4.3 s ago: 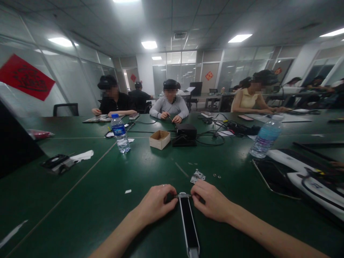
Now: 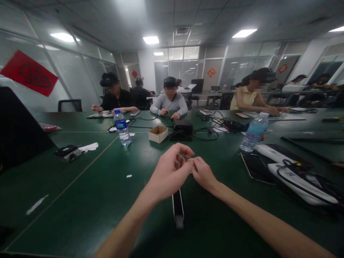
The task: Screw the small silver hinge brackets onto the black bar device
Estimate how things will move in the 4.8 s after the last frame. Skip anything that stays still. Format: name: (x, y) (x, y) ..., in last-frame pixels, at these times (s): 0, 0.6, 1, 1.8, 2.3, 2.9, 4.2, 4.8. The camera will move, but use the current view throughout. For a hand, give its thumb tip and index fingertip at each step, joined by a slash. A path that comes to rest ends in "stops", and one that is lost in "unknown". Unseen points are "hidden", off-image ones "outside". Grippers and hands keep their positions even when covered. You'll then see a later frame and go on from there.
small silver hinge bracket: hidden (183, 173) (160, 183) (161, 182) (163, 184) (166, 185) (165, 185) hidden
small silver hinge bracket: hidden (188, 174) (192, 180) (191, 181) (189, 180) (188, 181) (188, 183) (184, 186)
left hand: (185, 169)/(188, 164) (187, 168)/(183, 161) (163, 178)/(161, 175) (161, 188)/(164, 179) (163, 190)/(167, 180) (165, 190)/(171, 180) (165, 183)/(166, 183) (165, 184)/(166, 183)
right hand: (192, 164)/(187, 163) (191, 169)/(186, 167) (187, 177)/(184, 178) (189, 183)/(182, 176) (185, 182)/(180, 179) stops

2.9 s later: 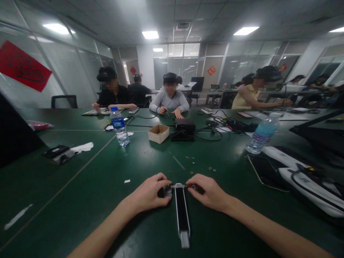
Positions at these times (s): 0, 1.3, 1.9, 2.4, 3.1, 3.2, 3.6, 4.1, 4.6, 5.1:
small silver hinge bracket: (168, 191) (168, 192) hidden hidden (166, 184) (166, 184) (166, 185) (167, 184) (167, 184) (169, 189)
small silver hinge bracket: (195, 188) (193, 191) (190, 194) (190, 185) stops
left hand: (169, 199)/(174, 186) (168, 190)/(168, 190) (168, 191)/(169, 190) (169, 182)/(171, 183) (168, 184)/(170, 184) (169, 184)/(170, 184) (168, 184)/(170, 184) (168, 183)/(170, 184) (168, 181)/(169, 182) (175, 189)/(177, 187)
right hand: (190, 188)/(186, 186) (190, 192)/(185, 187) (189, 190)/(184, 187) (194, 176)/(188, 171) (191, 180)/(186, 182) (190, 179)/(185, 181) (189, 183)/(184, 180) (198, 171)/(194, 168) (212, 169)/(209, 168) (191, 182)/(189, 183)

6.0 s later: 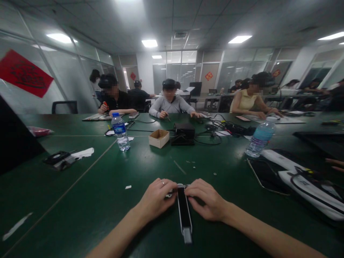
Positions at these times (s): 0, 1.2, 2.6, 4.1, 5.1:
left hand: (175, 192)/(178, 191) (172, 189)/(173, 189) (173, 188)/(174, 187) stops
right hand: (191, 197)/(184, 196) (191, 188)/(189, 188) (191, 188)/(189, 187) (194, 189)/(191, 189) (193, 189)/(188, 185)

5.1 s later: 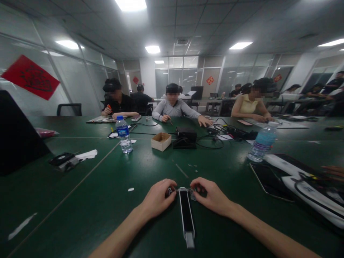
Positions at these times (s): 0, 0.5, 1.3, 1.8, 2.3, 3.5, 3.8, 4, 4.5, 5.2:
left hand: (174, 193)/(177, 189) (174, 193)/(177, 188) (175, 193)/(178, 190) (174, 193)/(177, 192) (175, 193)/(177, 192) (172, 192)/(176, 185) (176, 193)/(180, 189) (184, 199)/(188, 195) (175, 194)/(178, 193) (174, 190)/(176, 192)
right hand: (195, 193)/(191, 189) (194, 190)/(191, 188) (195, 187)/(192, 191) (195, 191)/(192, 190) (194, 190)/(192, 191) (202, 179)/(194, 177) (195, 187)/(190, 183) (191, 198)/(187, 196) (196, 192)/(191, 190) (195, 192)/(193, 191)

